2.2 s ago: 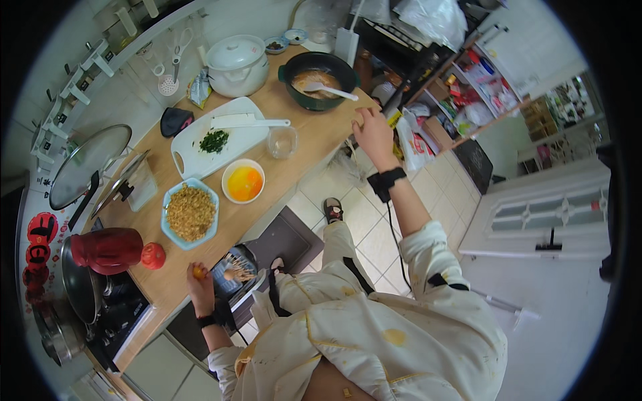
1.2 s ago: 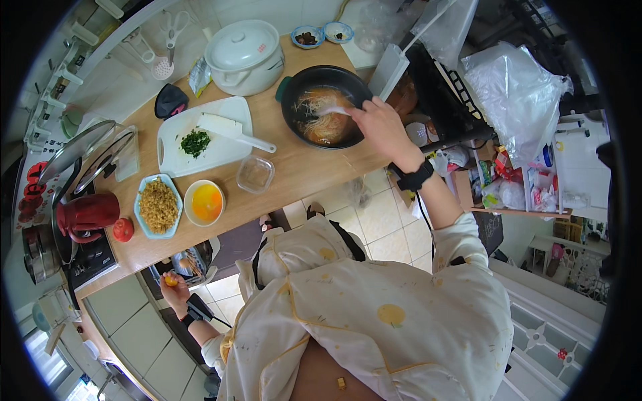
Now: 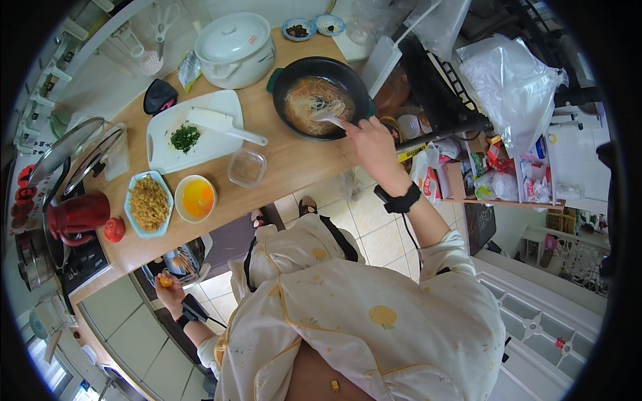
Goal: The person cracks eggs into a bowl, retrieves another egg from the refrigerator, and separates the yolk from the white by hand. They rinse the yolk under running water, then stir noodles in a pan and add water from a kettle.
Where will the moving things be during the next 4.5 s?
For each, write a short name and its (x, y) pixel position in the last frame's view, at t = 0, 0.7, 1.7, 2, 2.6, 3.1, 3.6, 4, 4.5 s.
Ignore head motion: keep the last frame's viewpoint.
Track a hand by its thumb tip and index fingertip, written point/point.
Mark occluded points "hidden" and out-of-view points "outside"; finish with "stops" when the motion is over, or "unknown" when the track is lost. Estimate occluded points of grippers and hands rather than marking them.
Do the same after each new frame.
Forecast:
pale pink spatula: (336, 120) (342, 123) (324, 98) (338, 108) (353, 117) (339, 99) (337, 111) (345, 108) (333, 114)
right hand: (356, 136)/(345, 122) (355, 135)/(346, 122) (343, 106)/(334, 99) (356, 112)/(347, 106) (372, 119)/(364, 115) (356, 112)/(349, 103) (355, 122)/(349, 115) (356, 120)/(351, 112) (347, 125)/(340, 118)

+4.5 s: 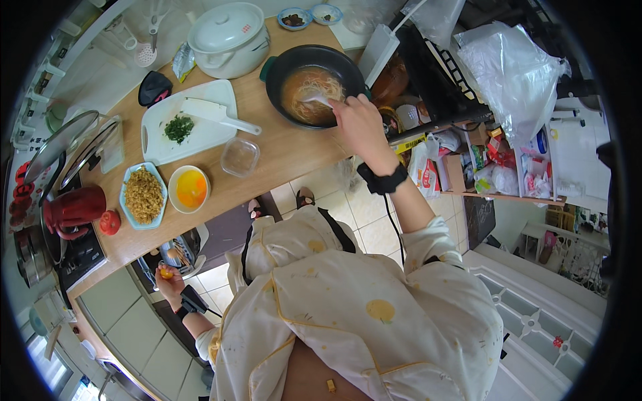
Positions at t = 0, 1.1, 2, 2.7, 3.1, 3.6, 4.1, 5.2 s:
brown egg: (166, 273) (169, 269) (167, 273) (172, 238) (206, 186) (219, 163) (231, 156) (235, 158)
left hand: (156, 267)/(159, 268) (159, 263)/(161, 264) (158, 266)/(161, 268) (158, 237)/(166, 233) (200, 183)/(209, 171) (209, 162)/(216, 157) (226, 153)/(233, 153) (233, 155)/(231, 155)
right hand: (342, 113)/(335, 106) (346, 109)/(342, 101) (344, 118)/(338, 109) (353, 130)/(352, 110) (255, 169)/(247, 150) (230, 159)/(228, 148) (237, 152)/(237, 148) (251, 157)/(247, 151)

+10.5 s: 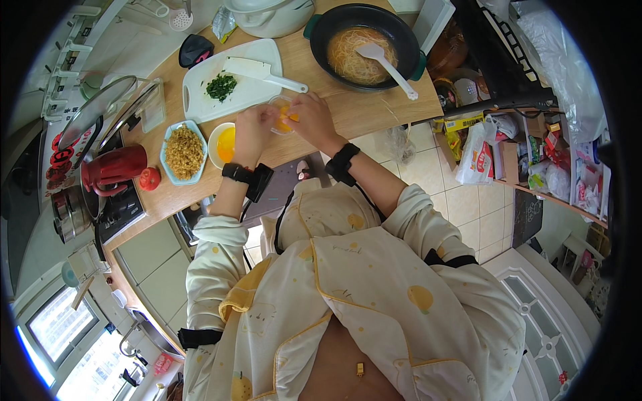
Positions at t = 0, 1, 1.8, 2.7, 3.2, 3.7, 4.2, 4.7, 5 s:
brown egg: (269, 116) (192, 216) hidden hidden hidden hidden hidden hidden hidden
metal faucet lever: hidden hidden (129, 354) (129, 354) (137, 334) stops
left hand: (273, 114)/(275, 111) (197, 204)/(195, 203) (202, 268)/(197, 266) (268, 325)/(274, 323) (235, 353)/(238, 352) (231, 350)/(233, 349) (234, 346)/(236, 345) (232, 344)/(234, 343) (214, 334)/(208, 334)
right hand: (286, 121)/(286, 115) (287, 122)/(288, 104) (180, 178)/(174, 175) (131, 333)/(134, 331) (143, 330)/(139, 324) (158, 331)/(159, 331) (148, 322)/(149, 323) (150, 325)/(149, 325) (155, 308)/(148, 307)

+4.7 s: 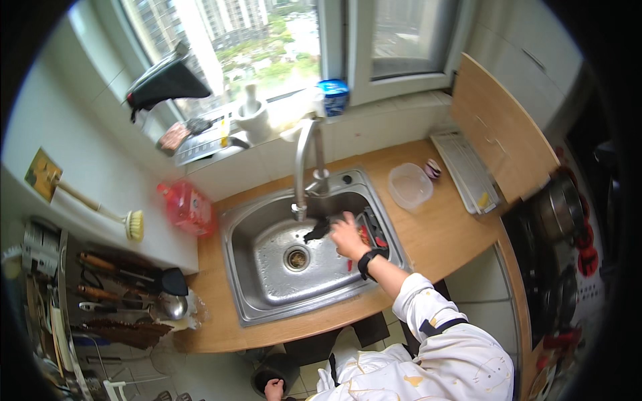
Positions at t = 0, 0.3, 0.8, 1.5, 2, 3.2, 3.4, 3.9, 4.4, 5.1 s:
left hand: (279, 381)/(276, 380) (287, 349)/(279, 331) (385, 352)/(398, 337) outside outside outside unknown
right hand: (329, 235)/(327, 232) (426, 320)/(429, 303) outside outside outside unknown

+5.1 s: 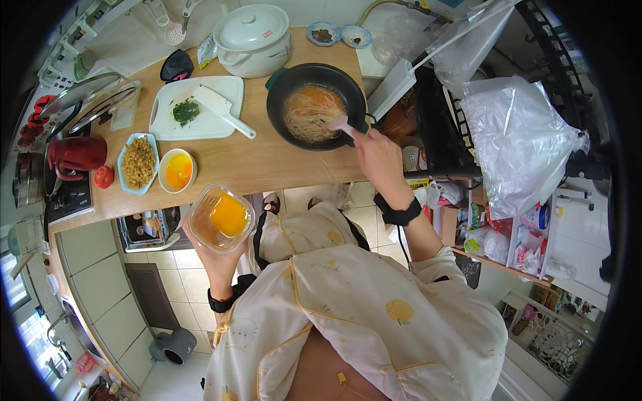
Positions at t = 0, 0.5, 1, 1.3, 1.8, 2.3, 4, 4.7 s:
pale pink spatula: (346, 128) (330, 123) (323, 125) (332, 136) (348, 126) (360, 109) (332, 94) (334, 125)
right hand: (357, 144)/(353, 134) (346, 138)/(342, 128) (338, 137)/(334, 126) (346, 147)/(342, 138) (365, 139)/(361, 132) (374, 110)/(374, 112) (347, 97)/(350, 97) (348, 125)/(343, 120)

